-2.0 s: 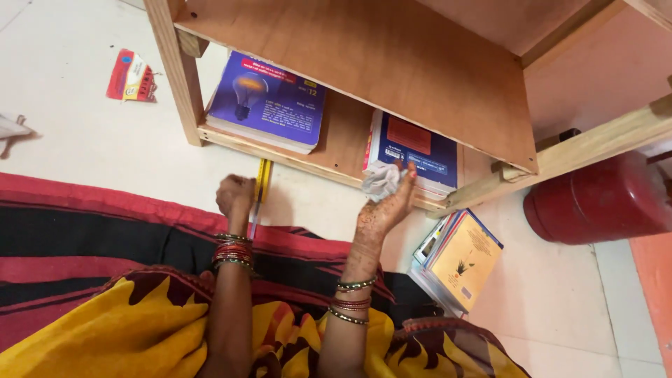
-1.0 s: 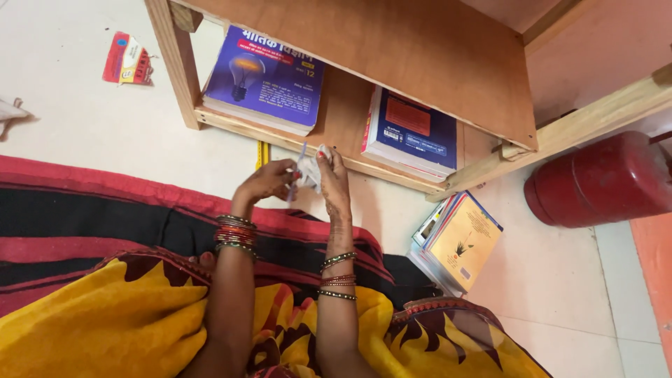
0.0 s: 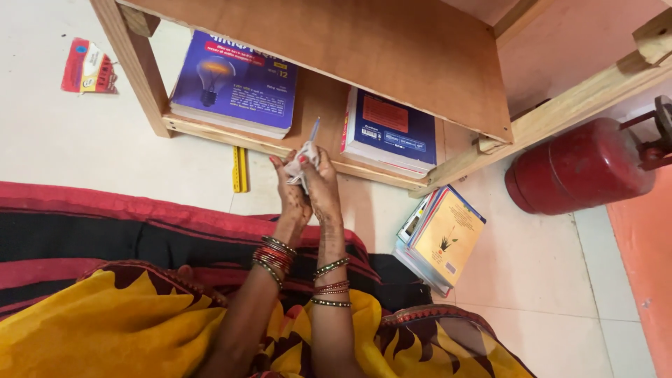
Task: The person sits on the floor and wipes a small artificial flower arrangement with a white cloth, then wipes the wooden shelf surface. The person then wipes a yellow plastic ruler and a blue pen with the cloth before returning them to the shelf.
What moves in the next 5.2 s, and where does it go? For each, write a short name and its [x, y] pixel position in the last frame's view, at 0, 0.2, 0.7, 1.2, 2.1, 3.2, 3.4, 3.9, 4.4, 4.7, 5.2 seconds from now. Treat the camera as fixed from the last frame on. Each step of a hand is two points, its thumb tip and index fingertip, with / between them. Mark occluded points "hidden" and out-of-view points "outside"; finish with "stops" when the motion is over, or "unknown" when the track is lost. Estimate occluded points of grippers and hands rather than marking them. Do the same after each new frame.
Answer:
white cloth: [301, 165] [293, 167] [314, 152] [297, 134] [307, 174] [321, 165] [322, 166] [320, 168] [322, 167] [315, 164] [323, 156]
yellow plastic ruler: [240, 169] [240, 169] [240, 169] [239, 158] [235, 186] [303, 128] [294, 129] [287, 129] [298, 131] [300, 121] [315, 125]
blue pen: [312, 136] [295, 135] [323, 128] [312, 133] [289, 141] hidden hidden hidden hidden hidden hidden
left hand: [273, 161]/[299, 151] [267, 158]/[289, 151] [298, 162]/[295, 152] [247, 173]/[225, 164] [237, 185]/[231, 179] [316, 148]/[310, 130] [310, 148]/[303, 128] [301, 143]/[297, 126] [296, 135]/[305, 129] [289, 132]/[301, 121] [300, 143]/[311, 136]
right hand: [301, 159]/[303, 145] [293, 169]/[291, 154] [316, 148]/[318, 145] [299, 127]/[303, 121] [324, 154]/[304, 159] [330, 152]/[343, 135] [317, 163]/[336, 141] [312, 181]/[313, 160] [318, 165]/[319, 149] [310, 159]/[318, 141] [316, 149]/[333, 131]

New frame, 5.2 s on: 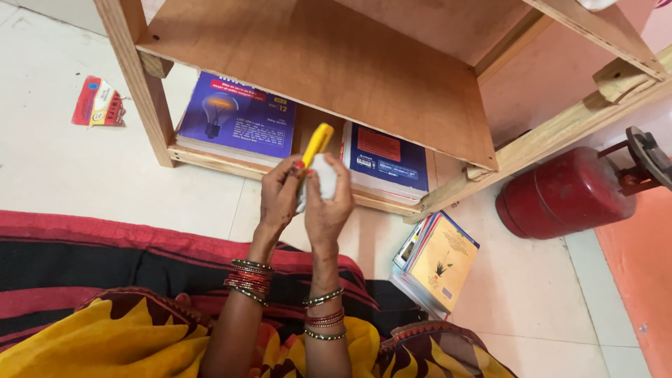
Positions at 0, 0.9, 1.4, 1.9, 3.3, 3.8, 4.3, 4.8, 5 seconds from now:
white cloth: [320, 178] [319, 180] [277, 218] [305, 170] [327, 162] [294, 194] [279, 192] [300, 179] [322, 142]
yellow plastic ruler: [314, 150] [321, 153] [271, 141] [317, 138] [318, 174] [303, 142] [275, 140] [303, 156] [300, 171]
left hand: [299, 167]/[309, 160] [302, 166]/[314, 169] [262, 140]/[276, 138] [284, 152]/[306, 169] [313, 172]/[320, 161] [294, 155]/[305, 147] [272, 150]/[273, 127] [290, 161]/[314, 159] [291, 168]/[311, 166]
right hand: [314, 172]/[330, 156] [326, 161]/[331, 157] [270, 201]/[270, 196] [302, 176]/[304, 167] [343, 158]/[344, 142] [301, 179]/[290, 178] [290, 181]/[282, 183] [307, 168]/[316, 151] [324, 147]/[331, 132]

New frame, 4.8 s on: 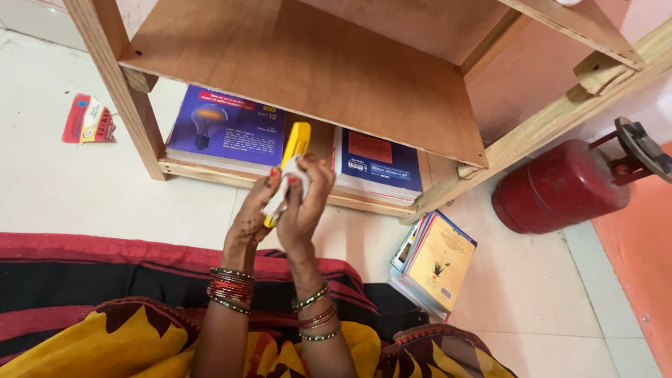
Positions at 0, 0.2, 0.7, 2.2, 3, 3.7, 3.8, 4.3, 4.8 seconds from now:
white cloth: [288, 186] [308, 149] [260, 206] [301, 190] [293, 180] [300, 180] [295, 183] [294, 197] [287, 197]
yellow plastic ruler: [291, 163] [290, 178] [269, 148] [251, 163] [292, 162] [296, 153] [293, 150] [296, 153] [274, 142]
left hand: [278, 168]/[303, 165] [281, 176]/[301, 172] [257, 161]/[284, 151] [253, 162]/[255, 152] [279, 184]/[283, 157] [285, 176]/[285, 152] [281, 173]/[280, 149] [285, 175]/[282, 154] [266, 169]/[262, 142]
right hand: [295, 175]/[302, 158] [311, 153]/[316, 138] [273, 190]/[270, 181] [306, 187]/[302, 182] [292, 178]/[297, 162] [297, 175]/[300, 164] [291, 179]/[293, 168] [297, 176]/[304, 167] [276, 188]/[276, 170]

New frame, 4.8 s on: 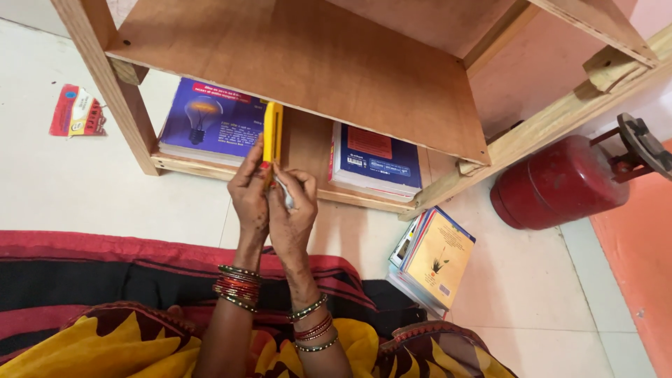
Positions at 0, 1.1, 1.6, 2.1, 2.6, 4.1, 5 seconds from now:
white cloth: [286, 196] [258, 217] [311, 192] [296, 182] [303, 207] [285, 210] [307, 226]
yellow plastic ruler: [272, 140] [253, 152] [234, 161] [253, 176] [268, 162] [252, 147] [191, 148]
blue pen: hidden hidden hidden [289, 172] [287, 174] hidden [274, 177]
left hand: [265, 167]/[260, 140] [247, 161]/[248, 138] [226, 156]/[229, 144] [264, 179]/[257, 169] [287, 177]/[282, 162] [277, 173]/[269, 156] [234, 141]/[212, 140]
right hand: [274, 187]/[275, 168] [257, 200]/[257, 196] [316, 176]/[311, 167] [286, 179]/[292, 178] [309, 184]/[308, 180] [288, 189]/[279, 193] [303, 205]/[304, 186]

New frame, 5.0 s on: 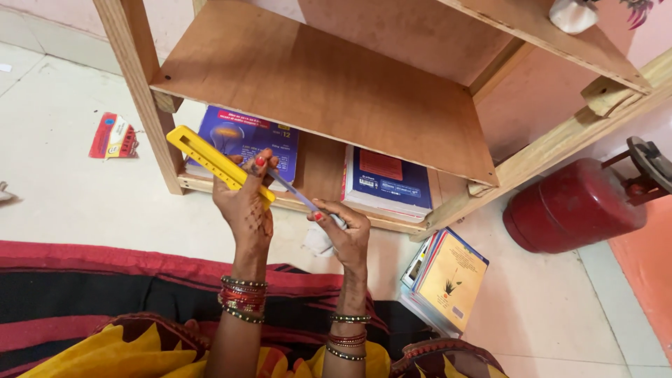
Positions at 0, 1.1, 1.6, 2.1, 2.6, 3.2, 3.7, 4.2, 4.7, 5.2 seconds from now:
white cloth: [321, 237] [322, 240] [314, 241] [313, 241] [312, 232] [318, 231] [356, 215] [364, 12] outside outside
yellow plastic ruler: [218, 164] [241, 164] [282, 177] [287, 187] [283, 201] [284, 180] [321, 141] outside outside outside
blue pen: [292, 191] [284, 197] [286, 183] [290, 191] [287, 200] [287, 182] [323, 142] outside outside outside
left hand: [257, 158]/[237, 157] [225, 163]/[253, 150] [269, 170]/[297, 167] [274, 178]/[297, 174] [265, 196]/[280, 184] [273, 178]/[292, 170] [314, 181]/[288, 135] outside outside outside
right hand: [318, 217]/[319, 199] [311, 225]/[320, 210] [310, 220]/[317, 212] [314, 217]/[317, 204] [309, 212]/[310, 192] [304, 218]/[317, 192] [355, 188]/[383, 161] outside outside outside

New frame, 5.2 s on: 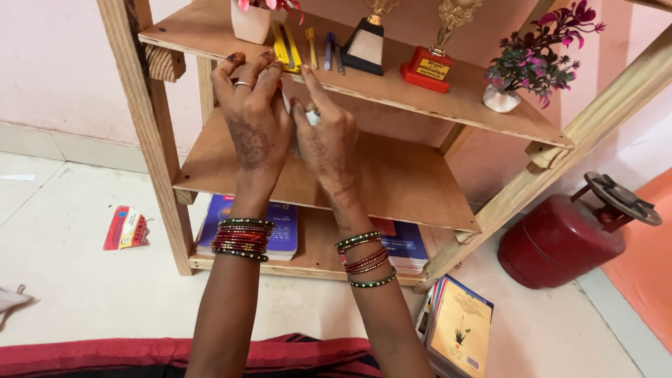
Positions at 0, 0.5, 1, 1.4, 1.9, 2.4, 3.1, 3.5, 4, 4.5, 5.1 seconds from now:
white cloth: [308, 116] [309, 113] [310, 182] [406, 204] [378, 171] [381, 154] [378, 168] [367, 135] [405, 160] [357, 126] [441, 174]
left hand: [274, 86]/[276, 61] [274, 89]/[279, 54] [251, 127]/[256, 95] [272, 209]/[264, 196] [325, 190]/[320, 180] [328, 162]/[315, 154] [334, 162]/[322, 157] [332, 157]/[321, 152] [333, 157]/[322, 149] [342, 152]/[318, 135] [325, 143]/[311, 140]
right hand: [296, 104]/[307, 63] [311, 112]/[318, 51] [307, 156]/[336, 106] [435, 201]/[430, 190] [385, 172]/[397, 158] [394, 147]/[390, 144] [383, 149]/[387, 147] [360, 150]/[361, 136] [408, 178]/[403, 157] [354, 147]/[352, 128] [421, 186]/[425, 166]

